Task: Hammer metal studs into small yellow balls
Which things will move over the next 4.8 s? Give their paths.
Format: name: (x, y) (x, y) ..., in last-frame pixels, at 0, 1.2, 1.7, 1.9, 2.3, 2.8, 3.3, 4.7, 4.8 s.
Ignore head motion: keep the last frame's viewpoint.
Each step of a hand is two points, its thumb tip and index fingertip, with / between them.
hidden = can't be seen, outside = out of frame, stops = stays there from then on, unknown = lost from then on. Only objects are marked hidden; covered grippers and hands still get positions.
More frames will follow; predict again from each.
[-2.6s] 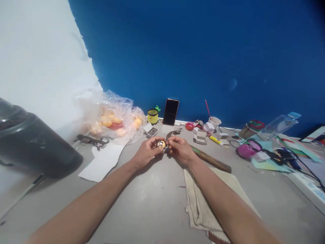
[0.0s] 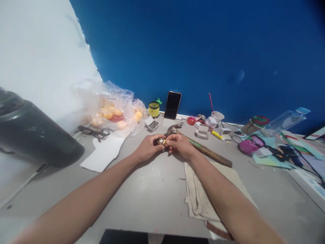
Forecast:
small yellow ball with metal studs: (162, 142) (162, 142) (161, 143) (162, 141) (162, 142) (159, 140) (154, 135) stops
claw hammer with wooden handle: (198, 146) (198, 146) (198, 146) (198, 146) (198, 146) (198, 146) (196, 146) (189, 139) (191, 136)
left hand: (165, 148)/(168, 141) (165, 147)/(169, 144) (165, 148)/(168, 144) (166, 147)/(168, 140) (166, 148)/(169, 140) (161, 142)/(164, 139) (156, 142)/(158, 131) (160, 142)/(159, 133) (160, 141)/(159, 133)
right hand: (164, 142)/(167, 144) (163, 143)/(167, 144) (164, 143)/(166, 144) (165, 140)/(167, 142) (162, 141)/(166, 143) (171, 135)/(172, 137) (178, 136)/(180, 134) (172, 131)/(171, 128) (173, 131)/(172, 127)

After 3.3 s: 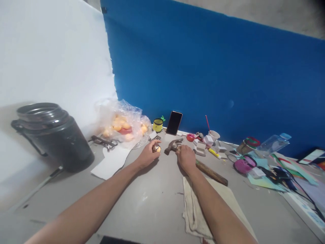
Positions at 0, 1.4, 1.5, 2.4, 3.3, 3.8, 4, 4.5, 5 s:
small yellow ball with metal studs: (157, 148) (155, 149) (156, 147) (157, 146) (149, 145) hidden hidden hidden hidden
claw hammer with wooden handle: (194, 162) (188, 154) (190, 151) (197, 164) stops
left hand: (159, 155)/(161, 145) (162, 155)/(162, 147) (162, 154)/(162, 147) (159, 147)/(160, 144) (155, 146)/(155, 147) (156, 141)/(156, 142) (156, 140)/(156, 142) (156, 139)/(154, 140) (157, 137)/(156, 138)
right hand: (178, 151)/(180, 149) (174, 146)/(172, 143) (175, 146)/(173, 142) (180, 150)/(180, 149) (170, 152)/(168, 153) stops

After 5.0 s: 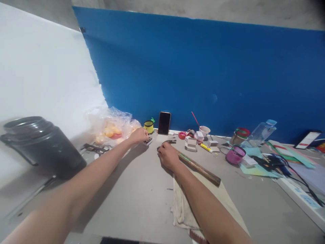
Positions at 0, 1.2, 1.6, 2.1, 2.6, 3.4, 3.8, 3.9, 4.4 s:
left hand: (148, 139)/(146, 140) (152, 157)/(154, 148) (153, 158)/(155, 149) (154, 160)/(157, 156) (155, 160)/(157, 156) (154, 160)/(155, 159) (155, 159)/(155, 159) (155, 159)/(155, 158) (155, 159)/(157, 154)
right hand: (159, 153)/(159, 154) (155, 151)/(158, 151) (155, 152)/(158, 152) (152, 155)/(156, 156) (152, 157)/(156, 157) (152, 157)/(155, 158) (153, 157)/(155, 158) (152, 156)/(155, 158) (152, 153)/(157, 155)

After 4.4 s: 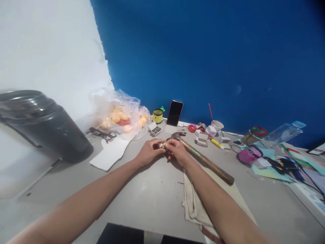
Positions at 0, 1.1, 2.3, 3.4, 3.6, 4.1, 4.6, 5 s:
small yellow ball with metal studs: (161, 145) (159, 146) (156, 141) (158, 138) (159, 139) (157, 140) (156, 144) (155, 143)
claw hammer with wooden handle: (199, 155) (198, 155) (192, 139) (202, 149) (201, 148) (195, 142) (189, 144) (191, 142)
left hand: (165, 150)/(167, 145) (162, 146)/(164, 145) (160, 147)/(162, 142) (158, 140)/(161, 134) (157, 137)/(159, 137) (157, 138)/(158, 141) (155, 135)/(162, 142) (154, 134)/(158, 139)
right hand: (163, 145)/(166, 147) (180, 143)/(184, 142) (178, 135)/(178, 133) (186, 137)/(184, 136) (187, 136)/(186, 134) (179, 134)/(179, 132) (175, 136)/(174, 135) (175, 136)/(174, 134)

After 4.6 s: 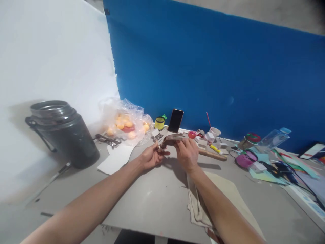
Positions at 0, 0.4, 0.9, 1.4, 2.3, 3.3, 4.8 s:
small yellow ball with metal studs: (160, 149) (159, 148) (159, 146) (156, 148) (156, 148) (164, 150) (154, 145)
claw hammer with wooden handle: (192, 148) (194, 146) (192, 144) (191, 147) (188, 146) (200, 160) (202, 160)
left hand: (158, 140)/(165, 147) (158, 140)/(162, 143) (156, 138)/(160, 144) (155, 138)/(158, 143) (154, 137)/(157, 144) (164, 156)/(168, 145) (156, 148)/(159, 146)
right hand: (179, 141)/(177, 140) (178, 141)/(178, 139) (179, 141)/(178, 140) (176, 142)/(175, 143) (176, 144)/(174, 145) (183, 149)/(183, 147) unknown

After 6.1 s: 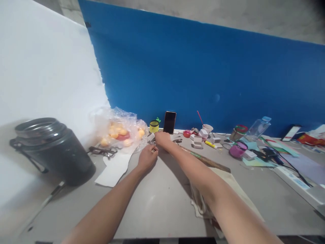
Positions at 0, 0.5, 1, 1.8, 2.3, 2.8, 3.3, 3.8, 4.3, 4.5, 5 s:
small yellow ball with metal studs: (153, 150) (154, 150) (153, 151) (160, 150) (162, 153) (164, 155) stops
left hand: (155, 152)/(157, 152) (155, 152)/(157, 152) (155, 152)/(158, 153) (163, 156)/(163, 146) (163, 157)/(165, 149) (166, 159)/(166, 152) (167, 160)/(167, 154) stops
right hand: (158, 139)/(156, 137) (157, 139)/(156, 138) (158, 135)/(156, 135) (169, 152)/(171, 151) (170, 152)/(170, 151) (169, 154)/(170, 154) (167, 156)/(169, 156) stops

